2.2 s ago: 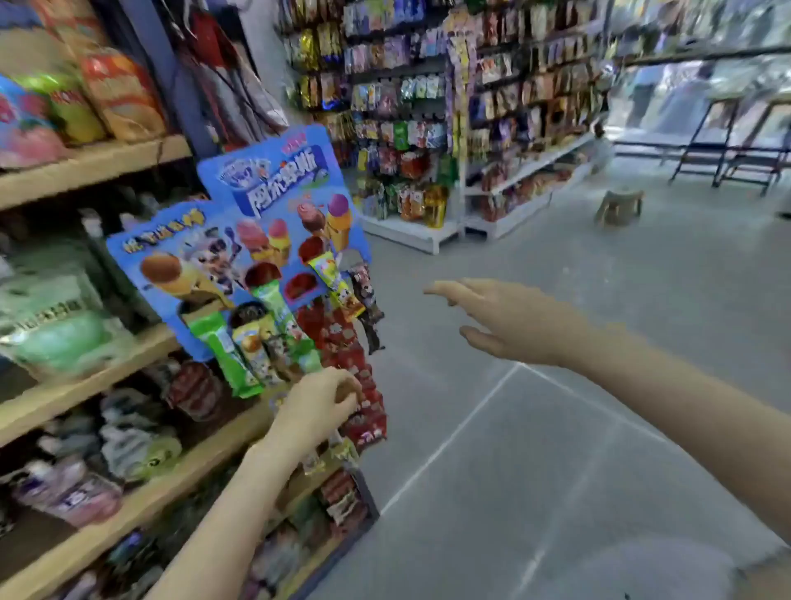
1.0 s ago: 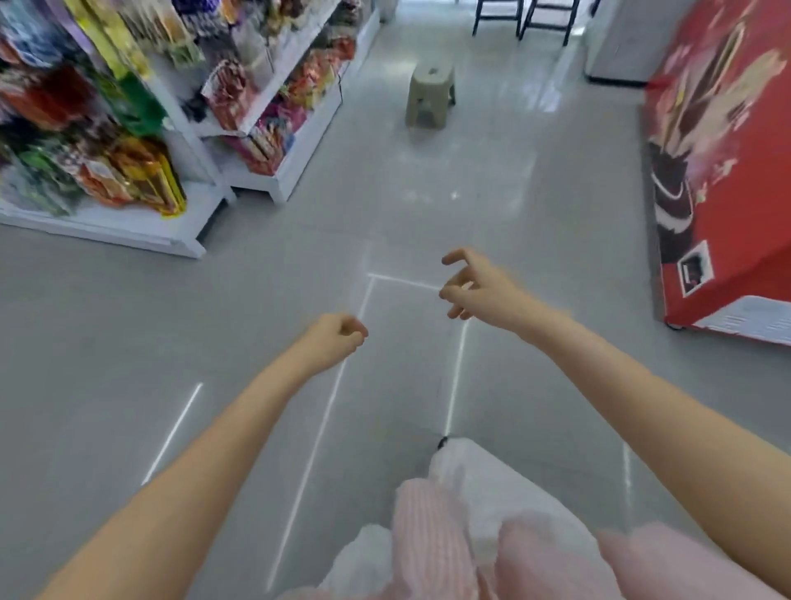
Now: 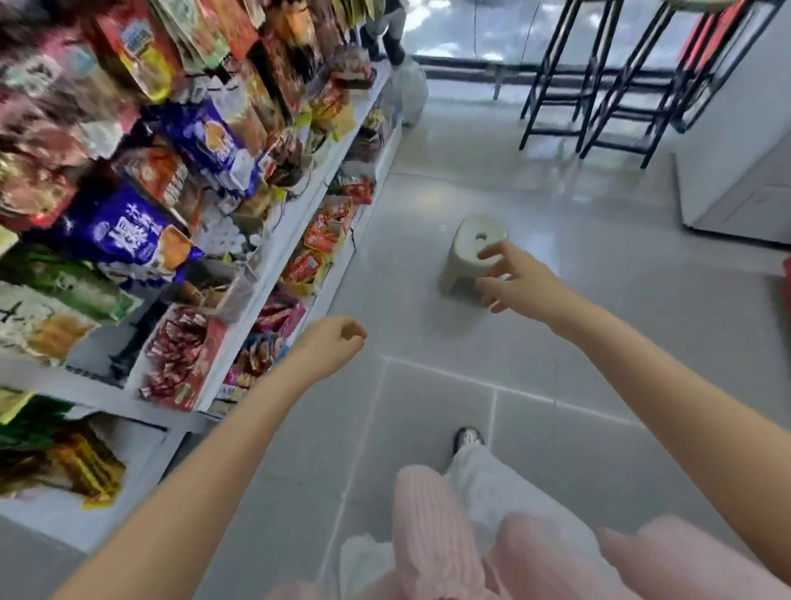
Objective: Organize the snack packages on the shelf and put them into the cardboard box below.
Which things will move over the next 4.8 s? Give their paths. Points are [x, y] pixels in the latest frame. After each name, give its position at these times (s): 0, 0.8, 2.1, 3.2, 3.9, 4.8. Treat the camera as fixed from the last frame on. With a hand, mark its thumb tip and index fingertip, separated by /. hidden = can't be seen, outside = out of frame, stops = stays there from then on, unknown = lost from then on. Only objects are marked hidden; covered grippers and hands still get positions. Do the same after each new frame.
black cola candy packets: [324, 105] [352, 4] [365, 163] [306, 154] [341, 145] [346, 164]
left hand: [358, 336]/[366, 335] [323, 82]/[326, 90] [355, 159]/[352, 160] [324, 153]/[311, 146] [351, 149]/[347, 147] [356, 189]/[350, 191]
right hand: [479, 281]/[475, 260] [369, 42]/[368, 40] [357, 137]/[351, 134] [316, 122]/[312, 121] [346, 131]/[342, 128] [355, 154]/[351, 155]

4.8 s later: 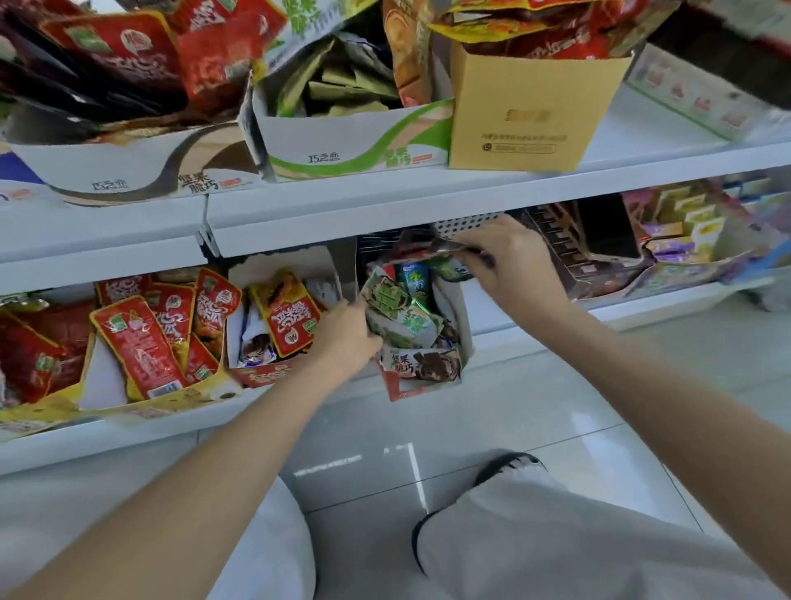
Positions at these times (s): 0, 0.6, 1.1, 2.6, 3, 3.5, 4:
black cola candy packets: [426, 250] [406, 280] [425, 273] [446, 270] [431, 273] [392, 293] [396, 292]
left hand: [375, 332]/[368, 316] [387, 337]/[374, 278] [397, 337]/[392, 284] [390, 320]/[414, 290] [386, 363]/[400, 334] [386, 361]/[398, 332] [386, 343]/[383, 300]
right hand: [459, 250]/[451, 241] [439, 279]/[432, 260] [477, 271]/[459, 256] [490, 280]/[481, 278] [459, 267]/[447, 264] [414, 268]/[418, 264] [450, 272]/[434, 262]

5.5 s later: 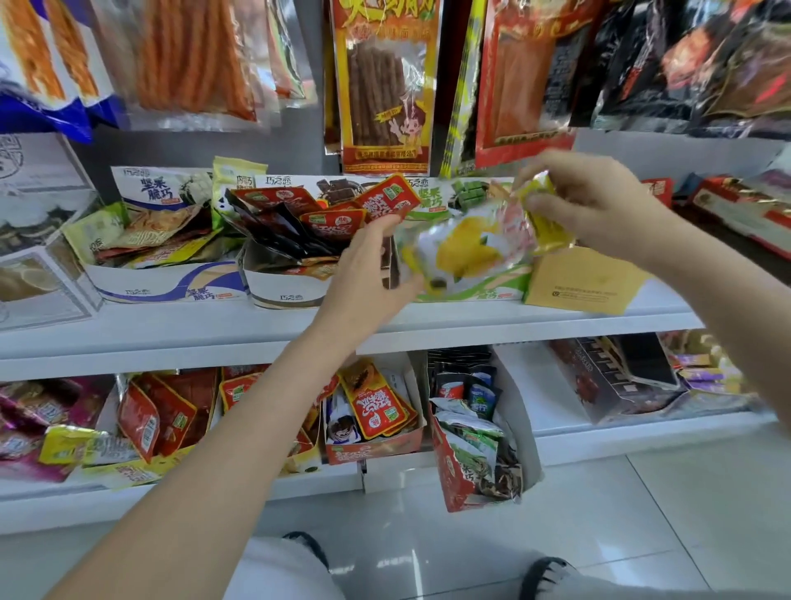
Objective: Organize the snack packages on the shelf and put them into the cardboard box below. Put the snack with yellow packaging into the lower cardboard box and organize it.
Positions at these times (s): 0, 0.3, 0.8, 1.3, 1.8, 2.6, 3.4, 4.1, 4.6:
yellow mango snack packet: [480, 245] [401, 363] [330, 302] [328, 294] [474, 215] [403, 271] [121, 406] [120, 420] [128, 425]
pale green snack packet: hidden [426, 241] [425, 221] [482, 266] [611, 123] hidden hidden hidden hidden
red papaya snack packet: [138, 421] [138, 421] [138, 421] [138, 421] [138, 421] [138, 421] [138, 421] [178, 415] [174, 406]
left hand: [425, 276]/[406, 219] [375, 372]/[380, 360] [308, 322]/[311, 318] [321, 321]/[318, 301] [473, 240]/[468, 226] [379, 299]/[376, 285] [69, 472]/[70, 443] [76, 452]/[106, 393] [116, 465]/[124, 438]
right hand: [520, 199]/[509, 193] [453, 292]/[451, 270] [442, 212]/[443, 197] [525, 248]/[493, 236] [665, 131]/[628, 117] [417, 266]/[428, 248] [127, 417]/[108, 410] [181, 427]/[195, 396] [195, 395]/[200, 391]

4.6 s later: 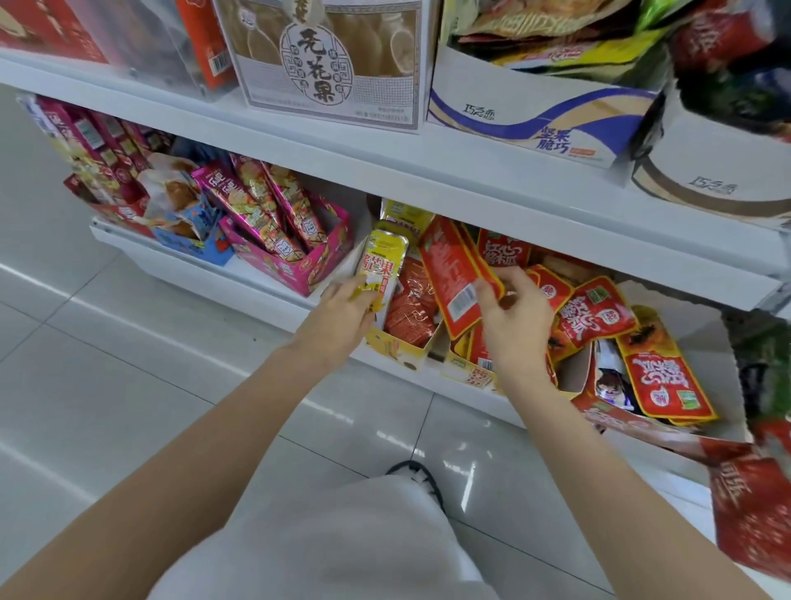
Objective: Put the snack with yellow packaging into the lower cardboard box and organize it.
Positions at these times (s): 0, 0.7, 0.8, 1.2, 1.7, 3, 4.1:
red papaya snack packet: [455, 275] [527, 318] [527, 318] [527, 318] hidden hidden hidden
red and yellow papaya packets: [548, 292] [536, 351] [532, 347] [587, 332] [499, 330] [475, 335] [491, 329]
red and yellow papaya packet: [591, 317] [591, 317] [591, 317] [591, 317] [591, 317] [591, 317] [558, 351]
left hand: [369, 308]/[375, 284] [486, 344]/[500, 334] [487, 343]/[501, 333] [478, 342]/[479, 325] [453, 385]/[452, 380] [469, 370]/[496, 281] [484, 407]/[478, 371]
right hand: [482, 273]/[482, 270] [599, 342]/[601, 333] [602, 341]/[600, 310] [597, 338]/[607, 326] [514, 326]/[518, 326] [517, 340]/[506, 335] [600, 326]/[589, 309]

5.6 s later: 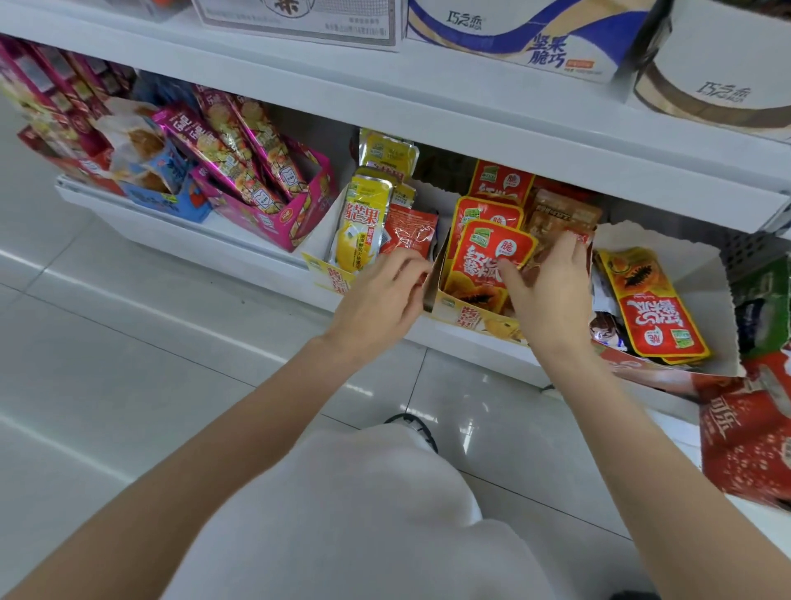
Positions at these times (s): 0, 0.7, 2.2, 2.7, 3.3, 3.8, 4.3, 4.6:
red and yellow papaya packet: [486, 264] [509, 251] stops
red fish tofu packet: [409, 233] [396, 247] [395, 279] [439, 269] [523, 325] [517, 317] [586, 394] [507, 385]
red fish tofu packets: hidden hidden [502, 236] [671, 314] [704, 350] [662, 373] [683, 384] [703, 439]
left hand: [419, 288]/[425, 271] [374, 279]/[376, 267] [368, 269]/[373, 239] [466, 237]/[455, 184] [554, 276]/[538, 253] [556, 281]/[534, 264] [643, 333]/[600, 357] [550, 349]/[550, 326]
right hand: [506, 255]/[546, 232] [403, 251]/[401, 213] [545, 249]/[546, 231] [744, 344]/[753, 322] [748, 368]/[758, 371] [705, 345]/[682, 293] [669, 314]/[683, 283] [719, 385]/[722, 362]

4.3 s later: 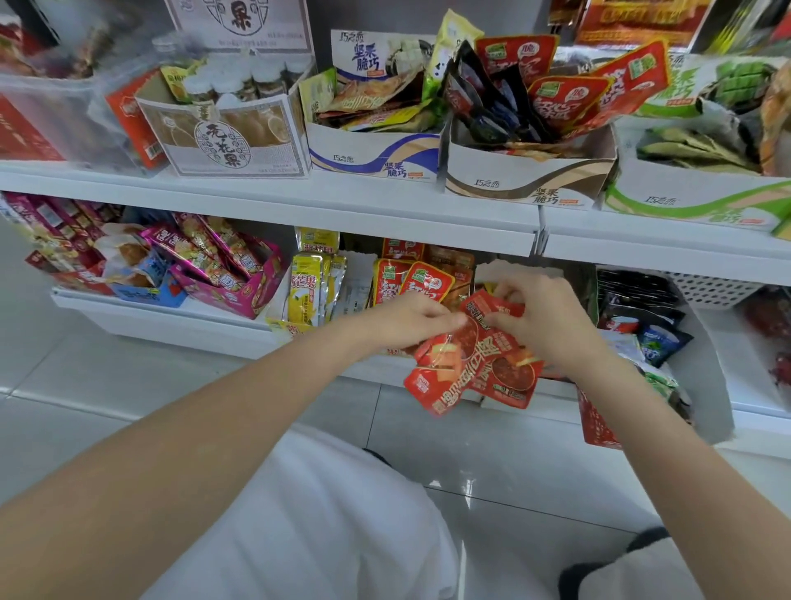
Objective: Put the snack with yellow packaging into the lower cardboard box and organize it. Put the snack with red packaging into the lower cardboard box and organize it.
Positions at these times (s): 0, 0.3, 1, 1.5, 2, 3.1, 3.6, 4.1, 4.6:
red and yellow papaya packet: [424, 287] [424, 287] [424, 287] [424, 287] [419, 320] [398, 317] [397, 307] stops
red fish tofu packet: [442, 369] [402, 377] [485, 390] [472, 374] [465, 350] [449, 347] [459, 342] [587, 320] [589, 322]
red fish tofu packets: [501, 353] [519, 385] [534, 405] [518, 384] [500, 367] [479, 364] [491, 356] [623, 350] [625, 345]
left hand: [464, 323]/[452, 345] [422, 346]/[426, 334] [496, 376]/[509, 364] [488, 324]/[494, 321] [417, 313]/[423, 285] [335, 336]/[379, 312] [354, 305]/[388, 271] [516, 332]/[528, 315] [511, 354]/[537, 301]
right hand: [480, 310]/[488, 291] [520, 349]/[519, 334] [538, 334]/[539, 340] [496, 339]/[501, 320] [483, 325]/[496, 322] [472, 316]/[480, 312] [492, 312]/[502, 313] [635, 307]/[655, 311] [644, 306]/[662, 310]

